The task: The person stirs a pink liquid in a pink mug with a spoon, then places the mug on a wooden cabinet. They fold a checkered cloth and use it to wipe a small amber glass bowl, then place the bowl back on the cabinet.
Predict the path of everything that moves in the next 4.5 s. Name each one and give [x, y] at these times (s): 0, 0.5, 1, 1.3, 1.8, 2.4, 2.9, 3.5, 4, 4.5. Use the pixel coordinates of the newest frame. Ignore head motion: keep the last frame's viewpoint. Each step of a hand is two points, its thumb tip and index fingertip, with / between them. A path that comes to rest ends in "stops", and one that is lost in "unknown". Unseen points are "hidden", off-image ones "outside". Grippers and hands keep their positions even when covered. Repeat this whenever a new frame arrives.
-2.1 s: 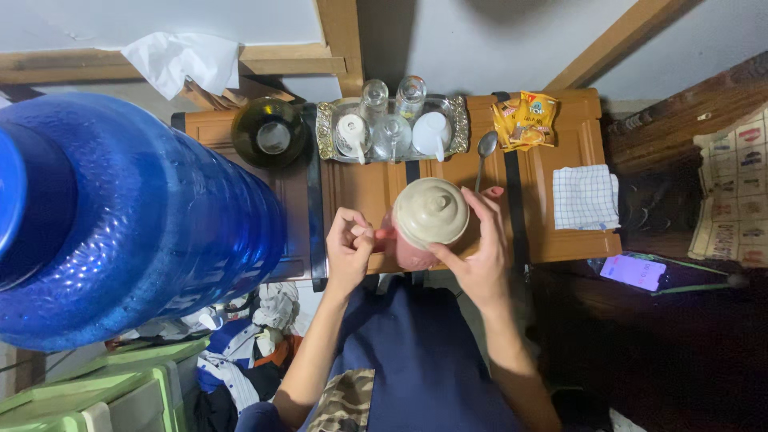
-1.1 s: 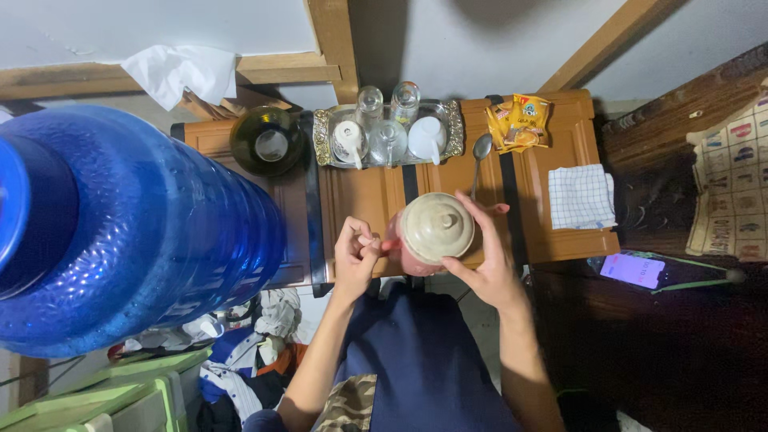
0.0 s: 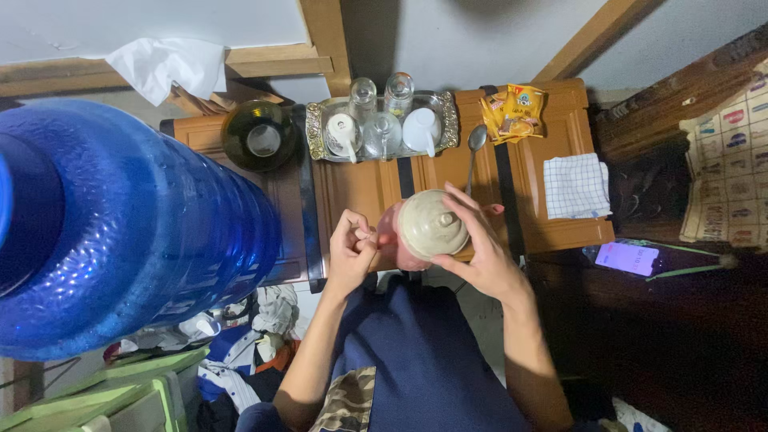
pink thermos jug with cream lid: [426, 232] [428, 240] [410, 254] [413, 261] [516, 202] [592, 113] [591, 109] [582, 94] stops
white and blue checkered cloth: [576, 186] [576, 186] [576, 186] [576, 186] [576, 186] [576, 186] [576, 186] [583, 183] [584, 191] [475, 240]
left hand: [372, 239]/[365, 231] [374, 229]/[366, 227] [360, 227]/[351, 222] [366, 226]/[361, 220] [411, 185]/[402, 169] [492, 167]/[507, 152] [527, 162]/[534, 125] [540, 192]/[540, 174] [526, 208]/[531, 201] [434, 241]/[443, 238]
right hand: [434, 261]/[448, 198] [418, 248]/[461, 204] [481, 281]/[490, 272] [457, 289]/[476, 269] [554, 242]/[554, 242] [607, 151]/[610, 152] [602, 143]/[606, 143] [591, 184]/[622, 164] [586, 210]/[601, 199] [479, 262]/[483, 244]

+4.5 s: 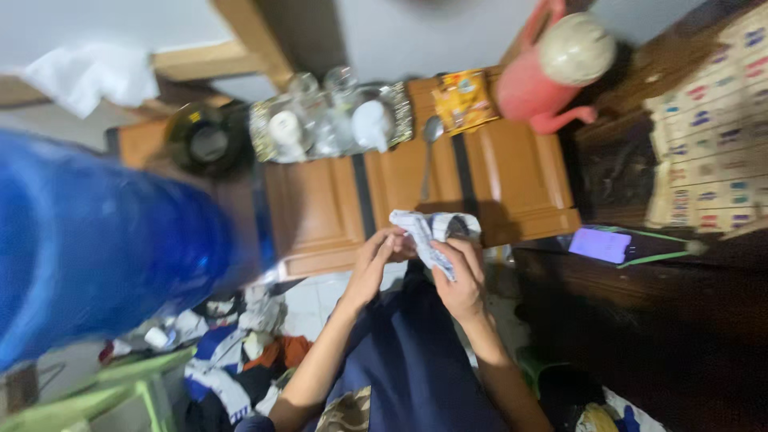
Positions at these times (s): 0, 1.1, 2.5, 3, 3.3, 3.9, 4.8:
white and blue checkered cloth: [432, 235] [327, 224] [327, 307] [347, 285] [356, 265] [334, 353] [338, 389]
left hand: [393, 239]/[404, 235] [287, 242]/[288, 226] [269, 314]/[257, 292] [260, 282]/[257, 244] [242, 264]/[250, 256] [223, 321]/[217, 315] [206, 381]/[203, 381]
right hand: [436, 258]/[435, 241] [347, 234]/[344, 205] [398, 271]/[383, 264] [425, 249]/[413, 251] [461, 224]/[449, 224] [473, 333]/[459, 330] [482, 332]/[468, 339]

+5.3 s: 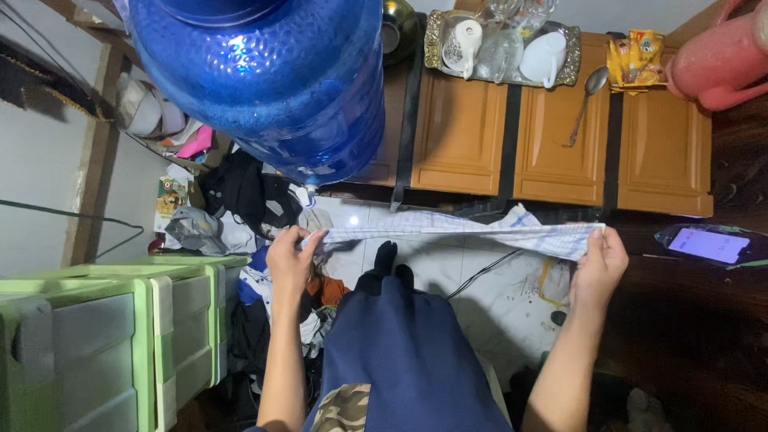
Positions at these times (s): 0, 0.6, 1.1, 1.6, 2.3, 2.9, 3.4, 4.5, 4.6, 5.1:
white and blue checkered cloth: [462, 232] [447, 251] [457, 230] [432, 240] [450, 235] [480, 248] [485, 259] [690, 204] [671, 191] [553, 181]
left hand: [320, 234]/[305, 240] [312, 228]/[307, 225] [427, 250]/[431, 227] [418, 214]/[417, 211] [381, 198]/[374, 192] [411, 201]/[415, 200] [431, 225]/[429, 222] [616, 110]/[635, 101] [600, 108]/[617, 95] [470, 126]/[471, 121]
right hand: [597, 226]/[584, 224] [590, 215]/[580, 210] [466, 248]/[469, 239] [443, 265]/[454, 261] [529, 253]/[530, 248] [553, 264]/[556, 257] [571, 285]/[574, 281] [715, 331]/[722, 331] [701, 315]/[723, 317] [596, 260]/[605, 259]

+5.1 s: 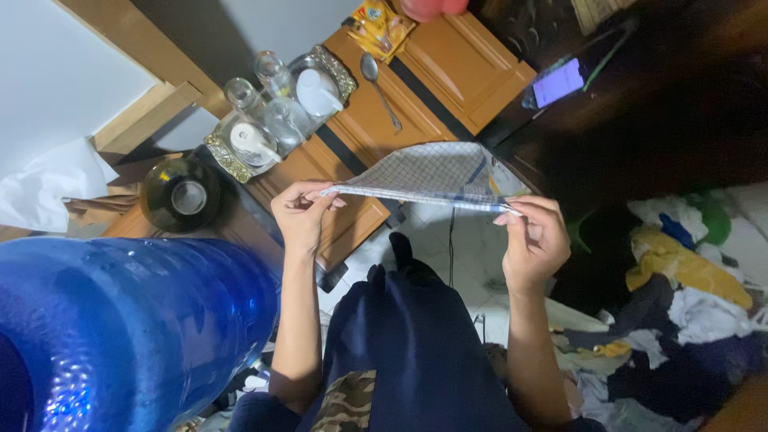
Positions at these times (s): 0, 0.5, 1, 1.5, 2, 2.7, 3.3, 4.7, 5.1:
white and blue checkered cloth: [426, 178] [415, 250] [426, 287] [471, 274] [488, 302] [517, 270] [499, 253] [452, 251] [454, 245]
left hand: [333, 190]/[330, 186] [337, 254]/[333, 248] [339, 278]/[333, 273] [387, 301]/[380, 301] [375, 325]/[368, 308] [451, 276]/[450, 257] [408, 254]/[404, 249] [391, 266]/[382, 258] [388, 271]/[376, 266]
right hand: [511, 209]/[515, 205] [511, 281]/[516, 281] [515, 263]/[519, 257] [551, 249]/[556, 243] [565, 244]/[555, 238] [566, 241]/[558, 230] [611, 212]/[583, 203] [518, 215]/[514, 215] [528, 218]/[532, 205]

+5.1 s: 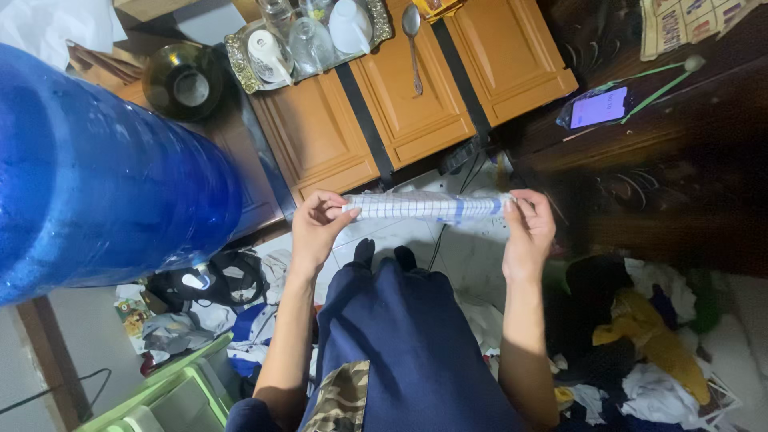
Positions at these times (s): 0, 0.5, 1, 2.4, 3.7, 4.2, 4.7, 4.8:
white and blue checkered cloth: [426, 208] [430, 208] [424, 203] [357, 161] [338, 144] [344, 129] [331, 127] [329, 126]
left hand: [353, 213]/[343, 203] [345, 203]/[332, 196] [344, 203]/[338, 193] [320, 237]/[318, 227] [299, 198]/[293, 197] [291, 130]/[280, 127] [339, 140]/[308, 116] [335, 141]/[304, 117]
right hand: [507, 205]/[516, 194] [504, 203]/[514, 187] [503, 203]/[501, 185] [440, 201]/[428, 181] [422, 161]/[421, 153] [389, 98]/[395, 95] [365, 147]/[359, 109] [364, 146]/[358, 108]

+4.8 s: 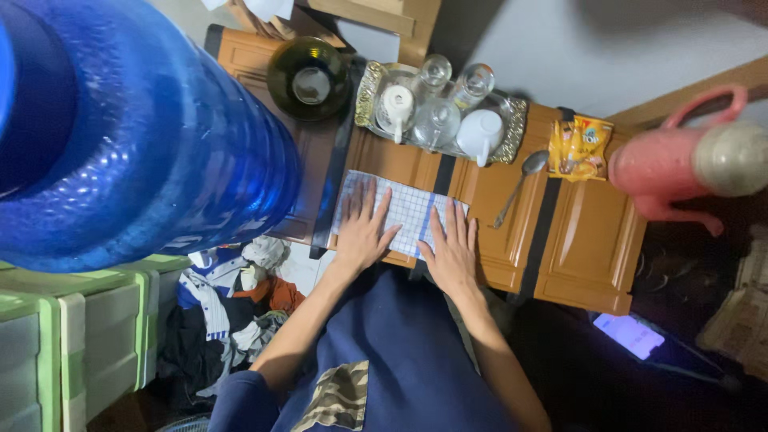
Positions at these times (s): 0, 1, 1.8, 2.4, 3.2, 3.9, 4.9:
white and blue checkered cloth: [402, 215] [365, 201] [365, 201] [365, 201] [366, 202] [426, 322] [411, 402]
amber glass bowl: [310, 79] [310, 79] [302, 75] [301, 72] [431, 173] [445, 361] [417, 395]
left hand: [398, 226]/[385, 188] [330, 182]/[324, 173] [313, 184]/[314, 183] [340, 201]/[325, 182] [341, 193]/[343, 188] [421, 326]/[431, 316] [390, 418]/[425, 419]
right hand: [418, 243]/[436, 209] [323, 92]/[339, 101] [326, 85]/[336, 101] [327, 75]/[335, 94] [479, 190]/[481, 191] [490, 383]/[485, 377] [447, 420]/[445, 407]

